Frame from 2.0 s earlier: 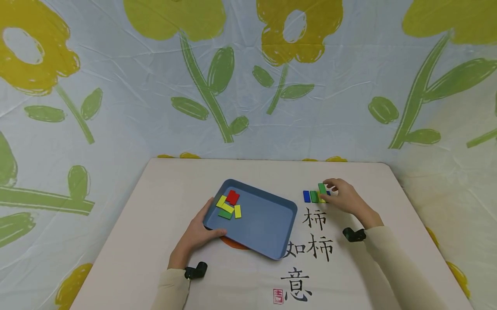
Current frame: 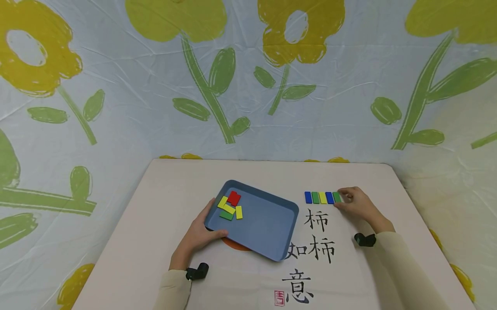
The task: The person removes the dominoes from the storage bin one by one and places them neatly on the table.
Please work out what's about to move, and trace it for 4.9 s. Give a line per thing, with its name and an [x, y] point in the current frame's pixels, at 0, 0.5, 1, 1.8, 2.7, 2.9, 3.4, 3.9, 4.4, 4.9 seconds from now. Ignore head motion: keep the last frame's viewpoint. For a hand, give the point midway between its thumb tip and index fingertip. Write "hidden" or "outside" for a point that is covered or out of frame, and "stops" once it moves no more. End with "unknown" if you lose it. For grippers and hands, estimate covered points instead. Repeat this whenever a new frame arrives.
yellow domino: [239, 212] [239, 212] [239, 212] [239, 212] [239, 212] [238, 211] [239, 211] [239, 211] [247, 207] [267, 197]
right hand: [338, 199] [335, 192] [311, 185] [264, 193] [238, 210] [237, 210] [237, 212] [238, 214] [246, 209] [267, 199]

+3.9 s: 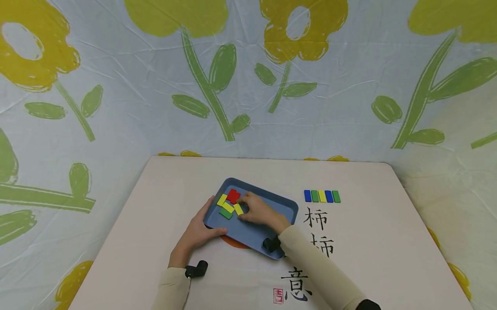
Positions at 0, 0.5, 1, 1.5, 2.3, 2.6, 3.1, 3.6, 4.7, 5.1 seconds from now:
yellow domino: [238, 209] [247, 205] [266, 196] [304, 191] [342, 194] stops
right hand: [237, 212] [246, 207] [267, 197] [305, 191] [343, 195] [345, 197] [345, 198] [331, 185] [254, 197] [236, 205]

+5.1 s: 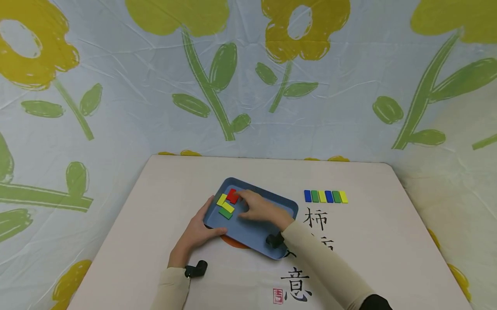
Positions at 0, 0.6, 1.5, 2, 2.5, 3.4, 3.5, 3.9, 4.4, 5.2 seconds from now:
yellow domino: [228, 208] [228, 208] [229, 210] [231, 212] [237, 204] [287, 188] [295, 187] [322, 191] [341, 191] [351, 196]
right hand: [236, 206] [227, 212] [227, 214] [229, 215] [236, 208] [286, 190] [294, 190] [322, 193] [342, 194] [352, 199]

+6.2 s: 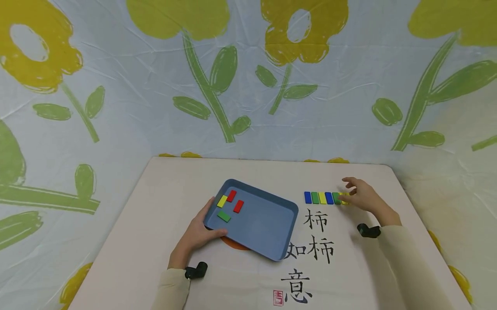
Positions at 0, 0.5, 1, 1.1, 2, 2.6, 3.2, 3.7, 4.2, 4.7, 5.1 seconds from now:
red domino: [238, 206] [238, 206] [238, 206] [238, 206] [238, 206] [238, 206] [238, 208] [241, 205] [256, 198] [286, 194] [309, 193]
right hand: [342, 190] [307, 184] [274, 191] [269, 193] [241, 207] [238, 208] [237, 209] [240, 207] [256, 200] [286, 194] [310, 195]

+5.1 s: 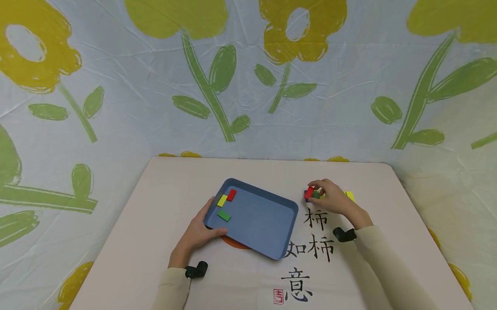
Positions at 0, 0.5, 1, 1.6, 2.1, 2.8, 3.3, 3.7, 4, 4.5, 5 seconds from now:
red domino: [309, 192] [329, 195] [351, 197] [358, 198] stops
right hand: [310, 194] [331, 197] [353, 201] [361, 202] [360, 200] [335, 182] [297, 181] [266, 190] [248, 199] [232, 208] [228, 211]

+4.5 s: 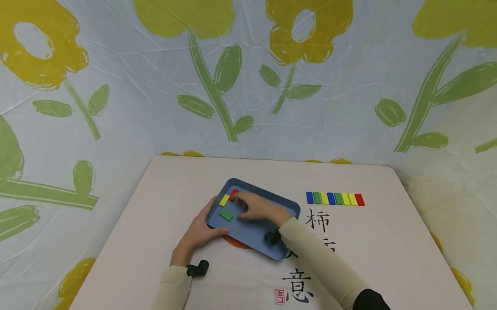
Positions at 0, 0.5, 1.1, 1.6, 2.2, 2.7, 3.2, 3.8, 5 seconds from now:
green domino: [226, 215] [226, 215] [225, 214] [225, 214] [236, 208] [258, 196] [289, 192] [330, 198] [367, 199]
right hand: [234, 208] [230, 211] [227, 216] [226, 215] [237, 209] [259, 197] [290, 193] [332, 200] [371, 201]

